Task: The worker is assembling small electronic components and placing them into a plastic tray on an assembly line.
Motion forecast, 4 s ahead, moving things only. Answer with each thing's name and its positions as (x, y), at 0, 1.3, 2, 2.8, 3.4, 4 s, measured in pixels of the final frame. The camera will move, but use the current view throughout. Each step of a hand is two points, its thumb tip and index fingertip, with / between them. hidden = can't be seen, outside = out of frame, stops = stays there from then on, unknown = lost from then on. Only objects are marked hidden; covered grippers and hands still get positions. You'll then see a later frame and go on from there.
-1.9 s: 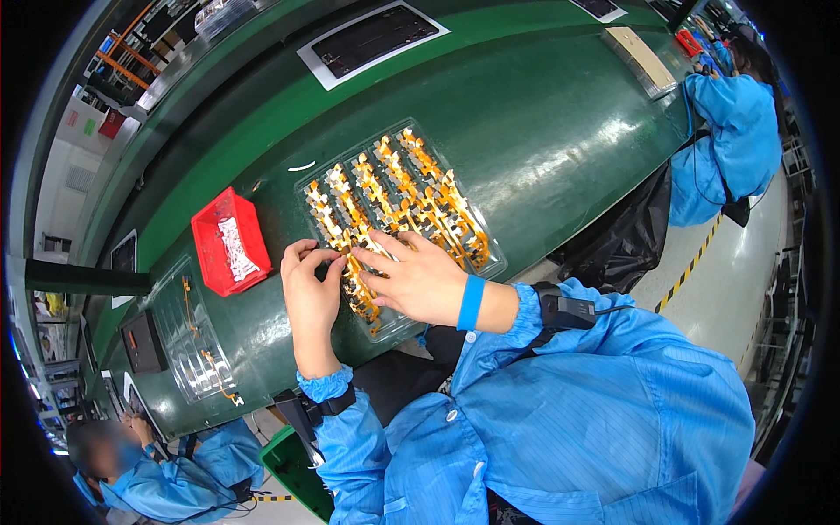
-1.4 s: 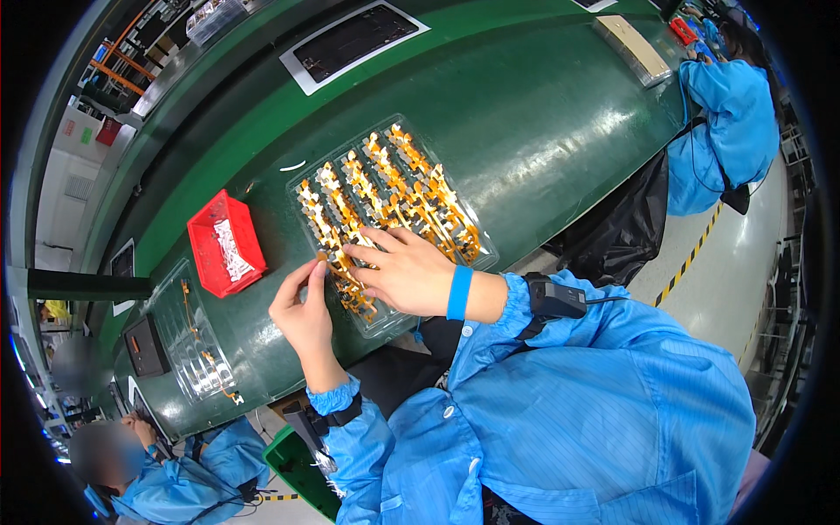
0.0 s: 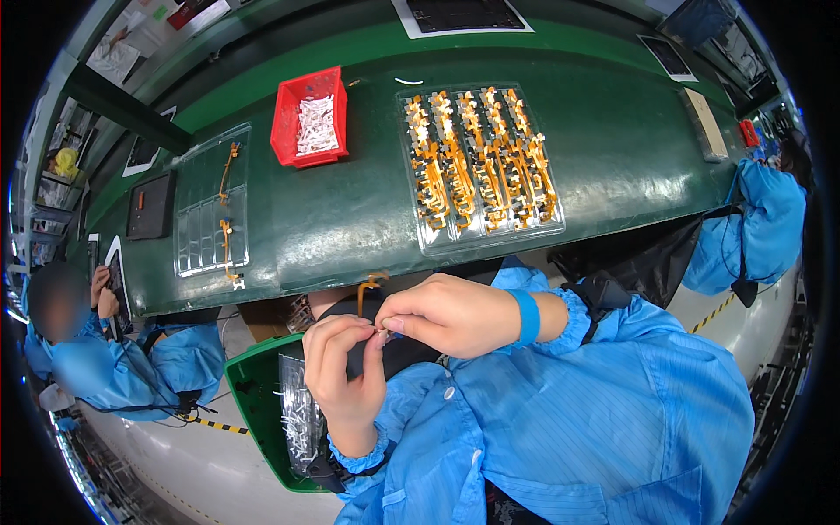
orange flex cable: (365, 299) (316, 387) (337, 384) (324, 401) (376, 408) (371, 384)
left hand: (373, 331)/(367, 330) (341, 395)/(327, 400) (343, 389)/(335, 395) (301, 441)/(289, 440) (357, 417)/(360, 418) (368, 387)/(358, 378)
right hand: (391, 325)/(390, 328) (322, 374)/(324, 380) (335, 378)/(333, 374) (326, 392)/(328, 395) (365, 395)/(369, 399) (381, 386)/(377, 385)

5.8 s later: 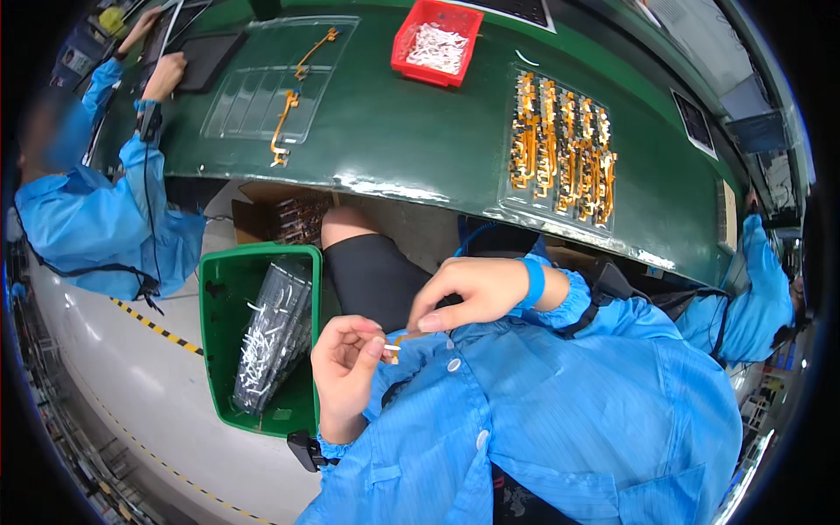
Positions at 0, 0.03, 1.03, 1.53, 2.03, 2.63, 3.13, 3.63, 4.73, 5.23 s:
orange flex cable: (398, 344) (402, 342) (399, 327) (378, 289) (387, 228) (407, 231) (345, 267) (253, 141) (285, 125) (285, 125)
left hand: (379, 337)/(371, 322) (385, 339)/(374, 325) (386, 326)/(386, 316) (257, 396)/(239, 390) (381, 306)/(365, 273) (376, 270)/(398, 266) (324, 270)/(321, 239) (253, 126)/(267, 118) (285, 99)/(289, 88) (580, 210)/(588, 199)
right hand: (427, 334)/(422, 335) (424, 334)/(418, 335) (413, 327)/(402, 324) (401, 287)/(394, 294) (391, 205)/(374, 215) (427, 211)/(414, 200) (421, 267)/(411, 262) (412, 256)/(405, 248) (530, 236)/(531, 229) (608, 208)/(619, 188)

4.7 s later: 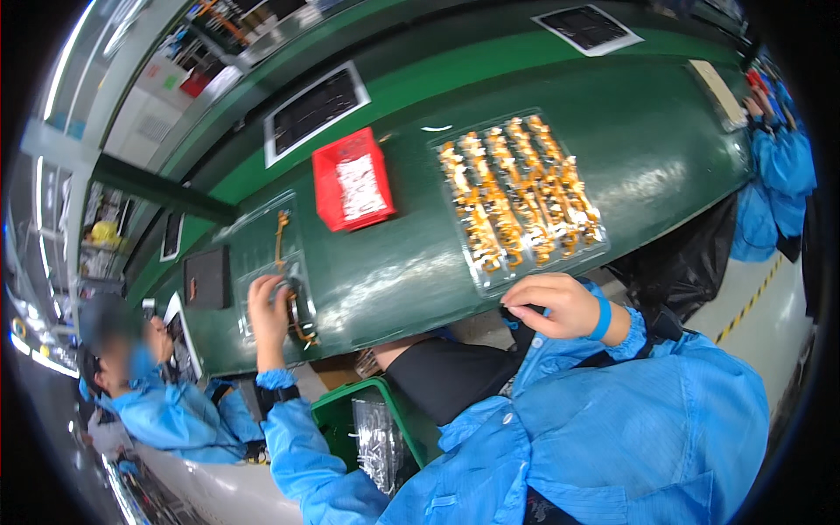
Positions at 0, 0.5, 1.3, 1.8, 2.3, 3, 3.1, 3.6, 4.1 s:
orange flex cable: hidden hidden hidden hidden (454, 245) (456, 250) (439, 240) (454, 218) (491, 321)
left hand: (283, 291)/(280, 281) (551, 258)/(551, 244) (539, 248)/(537, 232) (473, 272)/(471, 263) (456, 262)/(456, 260) (454, 278)/(454, 270) (431, 287)/(434, 280) (421, 230)/(432, 230) (493, 373)/(501, 363)
right hand: (517, 311)/(514, 305) (587, 217)/(586, 191) (590, 228)/(584, 214) (500, 283)/(493, 260) (495, 281)/(484, 255) (494, 274)/(487, 258) (491, 276)/(484, 260) (491, 271)/(486, 262) (490, 287)/(476, 315)

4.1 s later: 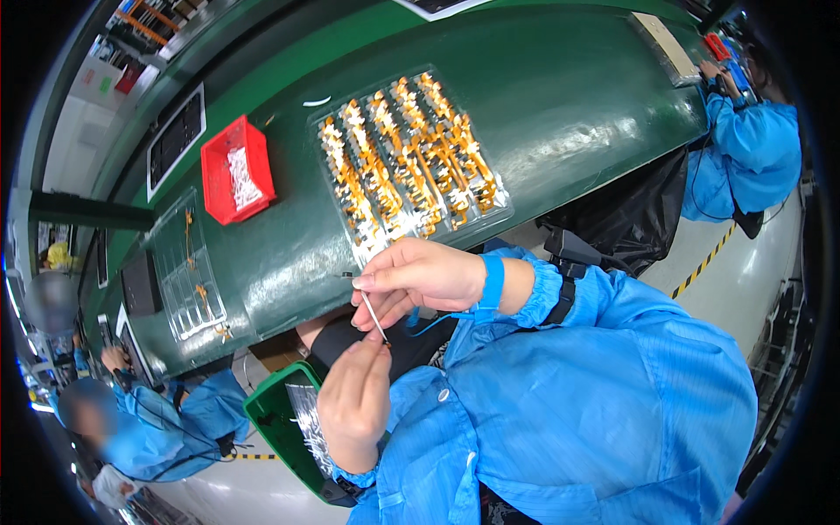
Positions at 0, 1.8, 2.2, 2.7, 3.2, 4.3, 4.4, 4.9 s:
orange flex cable: (369, 306) (344, 384) (324, 417) (320, 435) (325, 433) (310, 429) (309, 430) (318, 438)
left hand: (379, 360)/(382, 351) (340, 386)/(331, 387) (320, 414)/(316, 417) (316, 430)/(316, 431) (321, 428)/(317, 432) (311, 473)/(304, 473) (311, 473)/(299, 473) (328, 439)/(321, 444)
right hand: (362, 270)/(355, 300) (349, 384)/(346, 379) (322, 415)/(323, 412) (315, 433)/(309, 425) (316, 431)/(327, 428) (298, 421)/(311, 426) (299, 423)/(311, 428) (309, 434)/(318, 432)

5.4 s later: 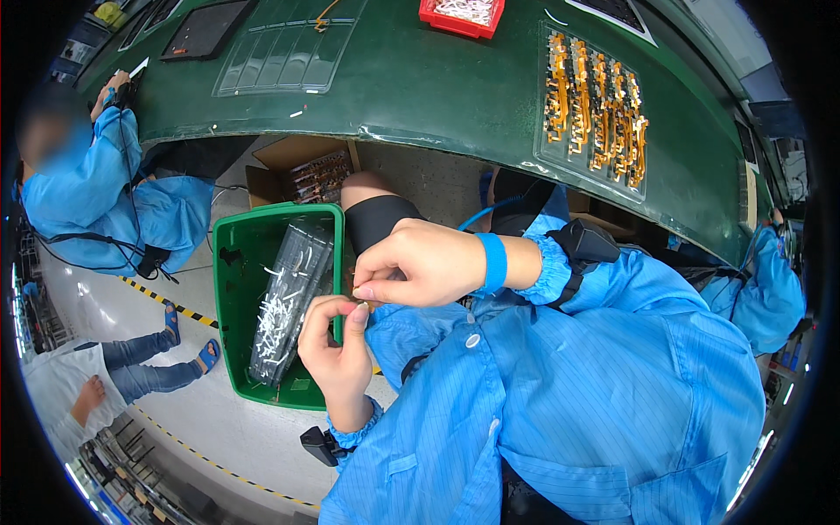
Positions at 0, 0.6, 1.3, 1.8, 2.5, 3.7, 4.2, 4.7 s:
orange flex cable: (364, 303) (383, 300) (425, 279) (416, 281) (412, 270) (436, 263) (421, 276) (419, 267)
left hand: (359, 304)/(356, 309) (367, 313)/(363, 290) (408, 292)/(411, 294) (413, 289)/(403, 269) (275, 323)/(271, 317) (407, 276)/(412, 273) (409, 268)/(410, 270) (410, 274)/(410, 260)
right hand: (369, 299)/(369, 296) (380, 269)/(377, 283) (437, 263)/(424, 253) (430, 283)/(425, 281) (434, 272)/(426, 275) (477, 267)/(455, 247) (434, 277)/(433, 278) (435, 273)/(426, 276)

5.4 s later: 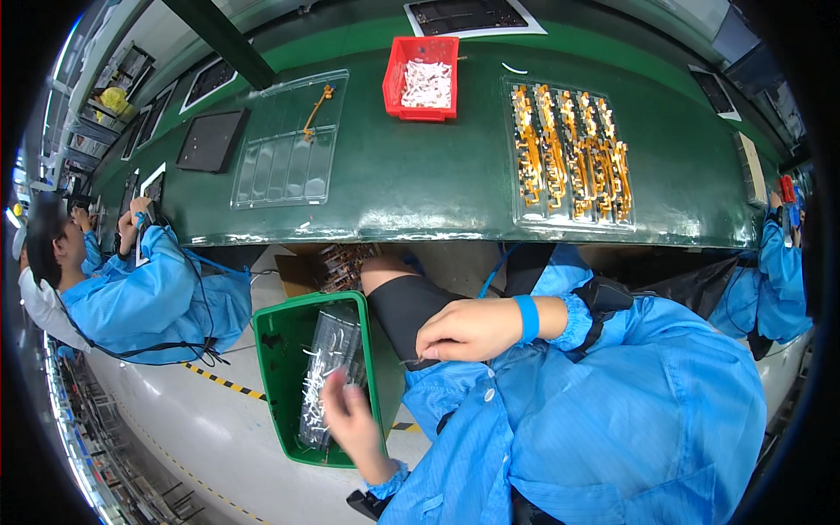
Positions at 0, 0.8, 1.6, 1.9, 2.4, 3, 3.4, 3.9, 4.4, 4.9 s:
orange flex cable: (420, 361) (337, 207) (320, 176) stops
orange flex cable: hidden hidden hidden hidden hidden hidden (521, 178) (514, 168) (498, 109) (487, 287)
left hand: (353, 384)/(343, 376) (293, 197)/(308, 210) (311, 209)/(319, 214) (301, 218)/(313, 228) (584, 228)/(581, 219) (523, 218)/(522, 202) (522, 208)/(518, 194) (513, 180)/(511, 176) (471, 105)/(475, 103) (468, 286)/(474, 283)
right hand: (430, 358)/(428, 358) (353, 238)/(351, 229) (320, 149)/(311, 144) (319, 132)/(318, 136) (643, 218)/(644, 205) (621, 225)/(621, 205) (625, 221)/(623, 205) (626, 218)/(622, 203) (631, 216)/(632, 199) (508, 282)/(491, 265)

